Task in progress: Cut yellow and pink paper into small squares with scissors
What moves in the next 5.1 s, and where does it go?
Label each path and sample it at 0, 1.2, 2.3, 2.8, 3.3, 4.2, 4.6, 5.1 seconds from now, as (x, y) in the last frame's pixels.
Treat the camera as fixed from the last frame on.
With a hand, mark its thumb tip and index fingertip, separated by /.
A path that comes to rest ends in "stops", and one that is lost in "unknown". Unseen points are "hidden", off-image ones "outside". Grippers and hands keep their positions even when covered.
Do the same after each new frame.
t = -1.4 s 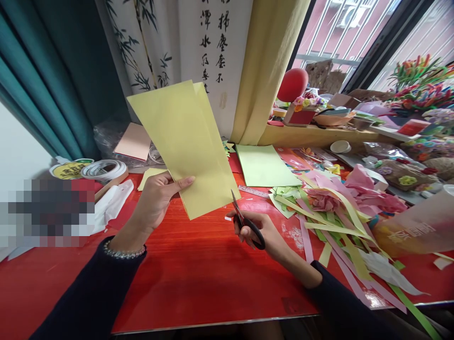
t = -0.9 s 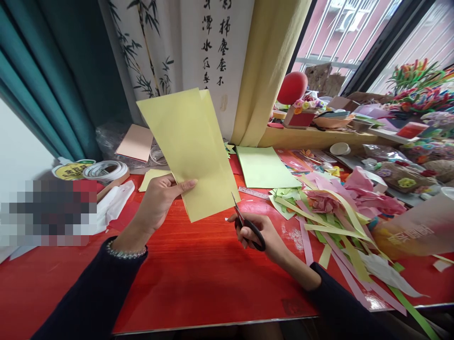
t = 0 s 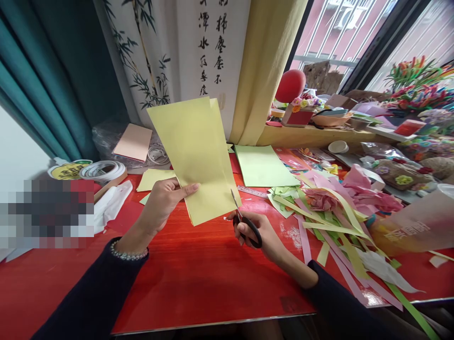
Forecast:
yellow paper sheets: (199, 159) (208, 170) (211, 176) (215, 180) (219, 186) (225, 192) (229, 195) (232, 199)
black-handled scissors: (241, 220) (246, 220) (246, 216) (248, 214) (250, 213) (253, 210) (255, 208) (257, 206)
left hand: (200, 185)/(201, 178) (208, 193)/(209, 185) (211, 197)/(213, 189) (215, 200)/(217, 192) (218, 202)/(220, 198) (224, 210)/(225, 204) (228, 212)/(228, 210) (232, 215)/(233, 214)
right hand: (234, 223)/(229, 221) (240, 220)/(239, 230) (238, 218)/(249, 191) (239, 215)/(250, 190) (239, 214)/(250, 189) (245, 210)/(255, 187) (246, 208)/(257, 185) (248, 206)/(258, 184)

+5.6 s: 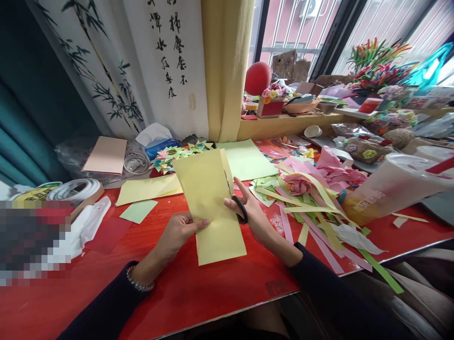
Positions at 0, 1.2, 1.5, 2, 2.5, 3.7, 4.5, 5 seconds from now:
yellow paper sheets: (210, 204) (217, 212) (218, 214) (220, 218) (190, 192) (197, 206) (149, 185) (150, 190)
black-handled scissors: (235, 199) (242, 194) (242, 191) (245, 190) (265, 168) (201, 251) (201, 251) (190, 258)
left hand: (212, 219)/(215, 216) (217, 226)/(220, 225) (218, 227)/(221, 225) (222, 231)/(226, 228) (192, 206)/(193, 202) (182, 199)/(188, 194) (126, 185)/(120, 183) (130, 193)/(126, 194)
right hand: (224, 202)/(236, 176) (228, 195)/(241, 170) (228, 194)/(242, 169) (231, 189)/(242, 166) (249, 167)/(261, 150) (205, 192)/(206, 200) (192, 195)/(197, 186) (202, 258)/(202, 259)

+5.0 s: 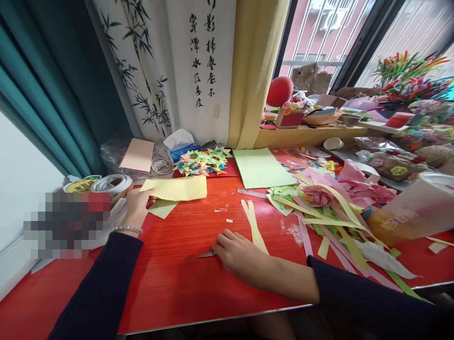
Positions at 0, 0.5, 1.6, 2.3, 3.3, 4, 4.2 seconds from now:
black-handled scissors: (217, 252) (241, 226) (215, 269) stops
left hand: (157, 190)/(154, 190) (154, 177)/(140, 172) (184, 194)/(184, 183) (181, 195)/(189, 185) (184, 194)/(186, 187) (181, 194)/(191, 185) (186, 194)/(187, 185)
right hand: (222, 256)/(221, 257) (239, 240)/(230, 240) (291, 218)/(280, 221) (207, 179)/(205, 181) (211, 183)/(207, 183) (207, 182)/(203, 185) (204, 183)/(201, 184)

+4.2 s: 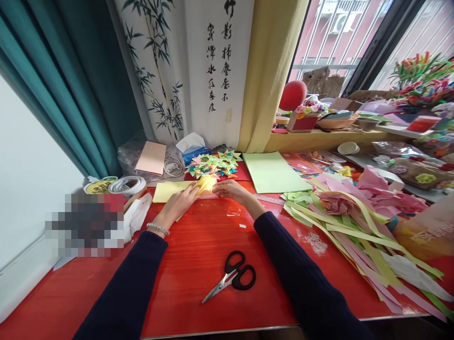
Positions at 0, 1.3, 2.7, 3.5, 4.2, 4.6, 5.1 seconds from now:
yellow paper sheets: (186, 190) (198, 155) (241, 205) (240, 205) (243, 205) stops
stack of yellow paper: (186, 192) (198, 155) (240, 201) (239, 202) (242, 203) (240, 203) (242, 209)
left hand: (199, 197)/(200, 188) (184, 181)/(166, 154) (219, 207)/(220, 195) (219, 203)/(213, 179) (214, 203)/(224, 194) (217, 203)/(210, 181) (222, 208)/(220, 203)
right hand: (217, 186)/(215, 187) (220, 158)/(212, 152) (270, 206)/(270, 189) (269, 206)/(263, 196) (270, 203)/(265, 194) (269, 205)/(262, 200) (272, 209)/(263, 203)

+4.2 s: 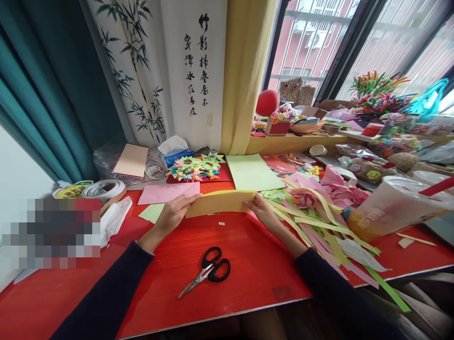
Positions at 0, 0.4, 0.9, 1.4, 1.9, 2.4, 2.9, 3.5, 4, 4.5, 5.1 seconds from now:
yellow paper sheets: (219, 204) (218, 204) (219, 207) (219, 215) (218, 211) (211, 207) (214, 196) (218, 218) (220, 204) (217, 199) (217, 200)
stack of yellow paper: (219, 202) (218, 202) (219, 208) (219, 217) (221, 219) (222, 216) (241, 175) (243, 184) stops
left hand: (191, 203)/(201, 194) (196, 203)/(189, 182) (199, 208)/(200, 203) (209, 226)/(212, 213) (205, 222)/(217, 208) (197, 213)/(211, 202) (186, 207)/(205, 197) (200, 220)/(215, 215) (204, 218)/(209, 196) (195, 199)/(195, 194) (196, 201)/(194, 197)
right hand: (244, 201)/(241, 193) (244, 203)/(239, 198) (245, 206)/(239, 201) (242, 216)/(238, 213) (246, 200)/(238, 207) (243, 212)/(239, 208) (265, 187)/(267, 180) (257, 186)/(261, 184) (237, 198)/(232, 194) (240, 197)/(236, 191) (240, 198)/(236, 192)

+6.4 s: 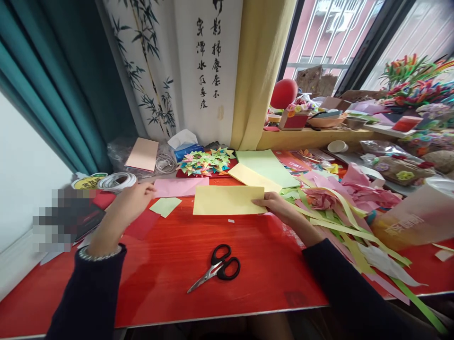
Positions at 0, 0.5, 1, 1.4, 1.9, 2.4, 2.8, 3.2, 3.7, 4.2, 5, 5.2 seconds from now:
yellow paper sheets: (229, 200) (227, 214) (227, 215) (228, 214) (228, 203) (225, 200) (225, 199) (228, 201) (223, 198) (215, 187) (235, 192) (236, 194)
red paper square: (143, 223) (143, 220) (177, 218) (203, 216) (204, 206) (203, 204) (203, 204) (205, 208) (201, 205) (194, 196) (206, 202) (207, 203)
left hand: (164, 190)/(166, 188) (148, 225)/(151, 211) unknown
right hand: (252, 202)/(249, 203) (251, 213)/(247, 212) (251, 213)/(247, 212) (251, 213)/(246, 209) (254, 206)/(250, 205) (254, 199)/(250, 198) (253, 200)/(250, 200) (255, 198)/(250, 197) (252, 198)/(249, 188) (228, 273)/(216, 255) (233, 205)/(233, 210) (234, 206)/(233, 203)

